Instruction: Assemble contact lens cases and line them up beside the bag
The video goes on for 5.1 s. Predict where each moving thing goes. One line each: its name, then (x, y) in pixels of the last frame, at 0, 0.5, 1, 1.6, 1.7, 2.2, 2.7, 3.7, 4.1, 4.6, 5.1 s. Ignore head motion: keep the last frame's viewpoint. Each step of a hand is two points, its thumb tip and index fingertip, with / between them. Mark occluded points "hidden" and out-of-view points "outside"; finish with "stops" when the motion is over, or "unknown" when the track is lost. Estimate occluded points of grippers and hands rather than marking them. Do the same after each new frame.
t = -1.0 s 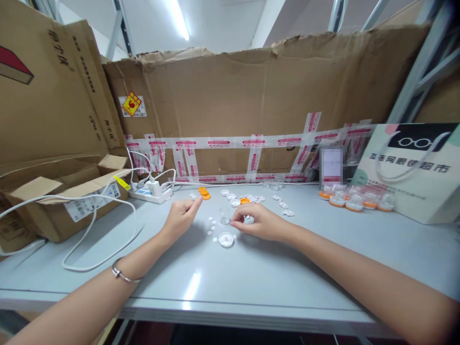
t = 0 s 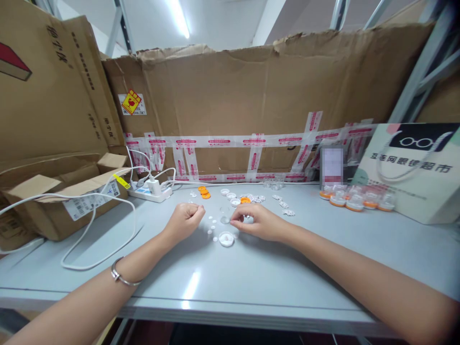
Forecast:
left hand: (203, 208)/(189, 219) (205, 208)/(190, 220) (205, 208)/(190, 219) (208, 211)/(192, 222) (208, 211)/(192, 223) (211, 213)/(194, 226) (212, 214)/(196, 230) (224, 245)/(227, 237) (224, 239)/(228, 238) (224, 238)/(227, 240) (223, 235)/(228, 238)
right hand: (233, 223)/(233, 228) (233, 224)/(233, 228) (233, 223)/(233, 228) (236, 217)/(235, 220) (235, 215)/(237, 220) (235, 215)/(236, 220) (235, 216)/(235, 221) (228, 284)/(238, 260) (228, 276)/(237, 257) (226, 265)/(237, 254) (225, 270)/(244, 257)

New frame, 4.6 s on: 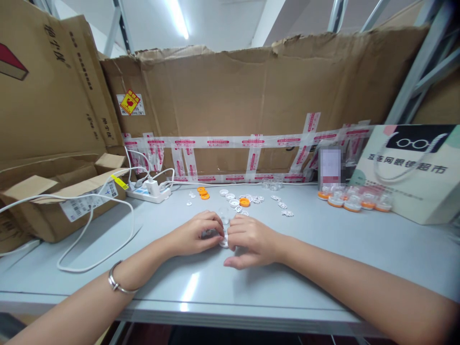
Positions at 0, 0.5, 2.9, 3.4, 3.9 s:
left hand: (222, 239)/(225, 241) (221, 236)/(226, 239) (222, 225)/(225, 216) (224, 227)/(225, 215) (212, 197)/(216, 198)

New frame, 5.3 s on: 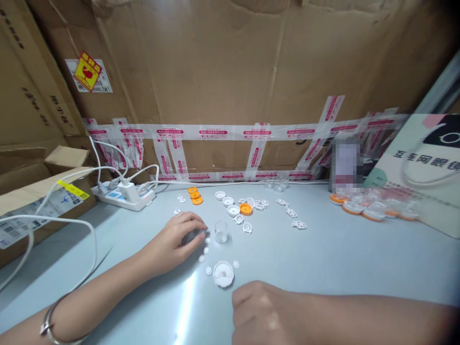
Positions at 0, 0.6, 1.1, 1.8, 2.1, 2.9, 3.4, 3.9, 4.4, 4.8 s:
white round cap: (224, 274) (224, 274) (224, 274) (224, 274) (224, 274) (222, 288) (224, 297) (221, 312) (221, 340) (221, 340)
orange round cap: (246, 208) (244, 209) (240, 206) (215, 285) (216, 275) (222, 288) (222, 292) (221, 297) (223, 301) (222, 308)
left hand: (202, 235)/(210, 233) (200, 238)/(208, 237) (194, 238)/(204, 235) (208, 285)/(212, 284) (212, 279)/(210, 279) (218, 295)/(218, 297) (211, 298)/(221, 316) (211, 301)/(221, 320) (218, 313)/(233, 308) (213, 300)/(229, 297)
right hand: outside (251, 214)/(248, 215) (243, 213)/(246, 215) (215, 303)/(224, 289) (223, 307)/(226, 258) (219, 321)/(223, 268) (226, 316)/(220, 269) (226, 322)/(218, 274) (290, 207)/(300, 209) (287, 229)/(295, 228)

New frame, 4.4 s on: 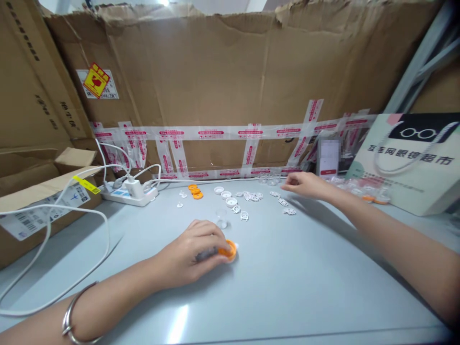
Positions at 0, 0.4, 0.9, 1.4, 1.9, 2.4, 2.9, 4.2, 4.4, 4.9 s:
orange round cap: (228, 250) (220, 258) stops
white lens holder stem: (283, 202) (280, 202) (228, 235) (223, 227) (222, 227) (223, 227) (223, 226) (227, 227) stops
white perforated lens basket: hidden hidden (260, 194) (256, 197) (255, 198) (254, 211) (254, 216) (231, 230) stops
left hand: (224, 257)/(235, 253) (220, 247)/(232, 244) (224, 242)/(228, 239) (219, 233)/(222, 231) (218, 232)/(220, 230) (219, 231)/(221, 229) (219, 232)/(221, 230) (212, 237)/(228, 235) (212, 238)/(228, 235) (215, 240)/(227, 236)
right hand: (279, 190)/(287, 192) (277, 206)/(284, 206) (229, 242)/(224, 243) (258, 199)/(257, 200) (257, 200)/(253, 198) (253, 204)/(251, 206) (254, 219)/(257, 216) (234, 224)/(225, 228) (233, 223)/(225, 228) (230, 231)/(226, 231)

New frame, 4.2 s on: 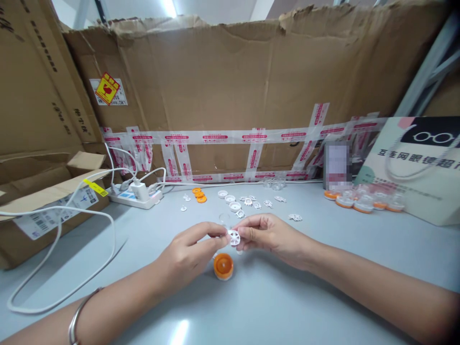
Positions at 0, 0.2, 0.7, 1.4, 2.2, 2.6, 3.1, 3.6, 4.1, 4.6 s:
white perforated lens basket: (234, 238) (234, 237) (233, 238) (234, 239) (232, 242) (232, 236) (229, 231) (229, 230) (227, 230) hidden
white perforated lens basket: (257, 204) (257, 204) (257, 204) (257, 204) (257, 204) (257, 204) (257, 204) (256, 205) (249, 225) (231, 237)
left hand: (215, 244)/(231, 242) (215, 244)/(232, 241) (218, 246)/(231, 243) (215, 245)/(230, 246) (221, 252)/(233, 249) (217, 244)/(231, 243) (216, 238)/(225, 233) (216, 239)/(226, 232) (219, 239)/(225, 232) (224, 246)/(228, 241)
right hand: (238, 231)/(228, 235) (237, 230)/(228, 235) (233, 238)/(229, 238) (237, 236)/(226, 232) (231, 241)/(223, 238) (236, 230)/(225, 230) (263, 188)/(261, 193) (258, 210)/(254, 209) (247, 224)/(247, 225) (234, 239)/(232, 238)

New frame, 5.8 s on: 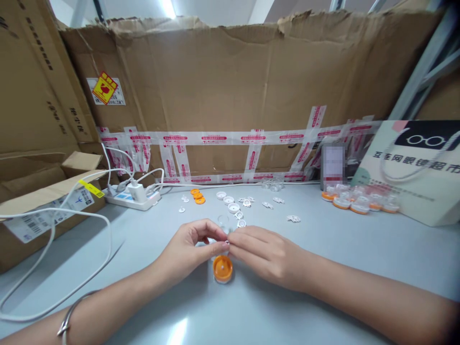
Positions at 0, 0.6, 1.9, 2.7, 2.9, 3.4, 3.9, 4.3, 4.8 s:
white perforated lens basket: (228, 239) (227, 237) (227, 235) (227, 235) (225, 244) (228, 238) (232, 238) (230, 255) (230, 244)
left hand: (228, 244)/(224, 240) (225, 237)/(221, 235) (226, 241)/(228, 234) (227, 240)/(227, 236) (221, 236)/(221, 238) (213, 242)/(222, 247) (213, 247)/(228, 246) (217, 250)/(223, 256) (218, 241)/(234, 238)
right hand: (237, 256)/(228, 257) (236, 247)/(229, 247) (236, 246)/(229, 247) (232, 253)/(229, 251) (232, 249)/(228, 248) (232, 236)/(230, 233) (234, 235)/(228, 232) (230, 251)/(227, 245) (232, 238)/(234, 235)

